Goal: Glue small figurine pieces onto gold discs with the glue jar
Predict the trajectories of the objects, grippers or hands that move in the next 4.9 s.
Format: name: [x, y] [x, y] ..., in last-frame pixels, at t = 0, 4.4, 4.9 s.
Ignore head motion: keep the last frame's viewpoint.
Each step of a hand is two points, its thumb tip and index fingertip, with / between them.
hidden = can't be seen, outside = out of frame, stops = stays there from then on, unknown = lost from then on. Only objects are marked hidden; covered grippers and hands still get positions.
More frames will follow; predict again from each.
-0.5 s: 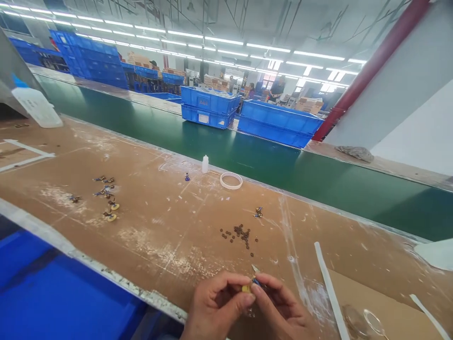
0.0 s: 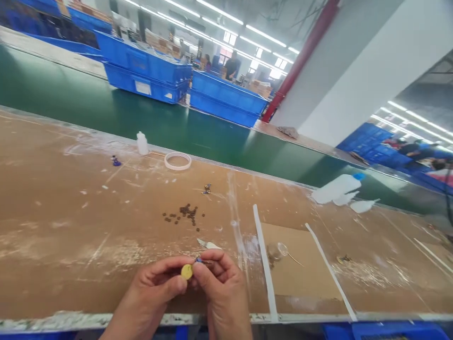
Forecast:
small blue figurine: [198, 261] [292, 247] [292, 246]
right hand: [195, 261]/[202, 258] [294, 245]/[294, 249] [296, 247]/[296, 250]

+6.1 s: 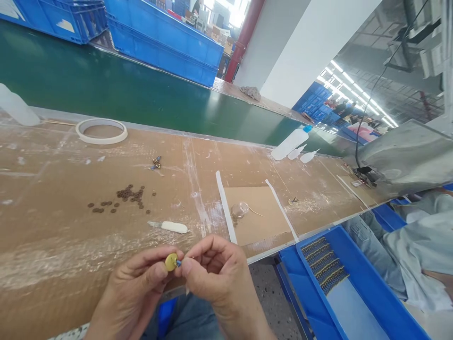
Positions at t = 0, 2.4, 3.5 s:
right hand: [168, 274]/[186, 263] [165, 278]/[185, 269] [154, 286]/[183, 272]

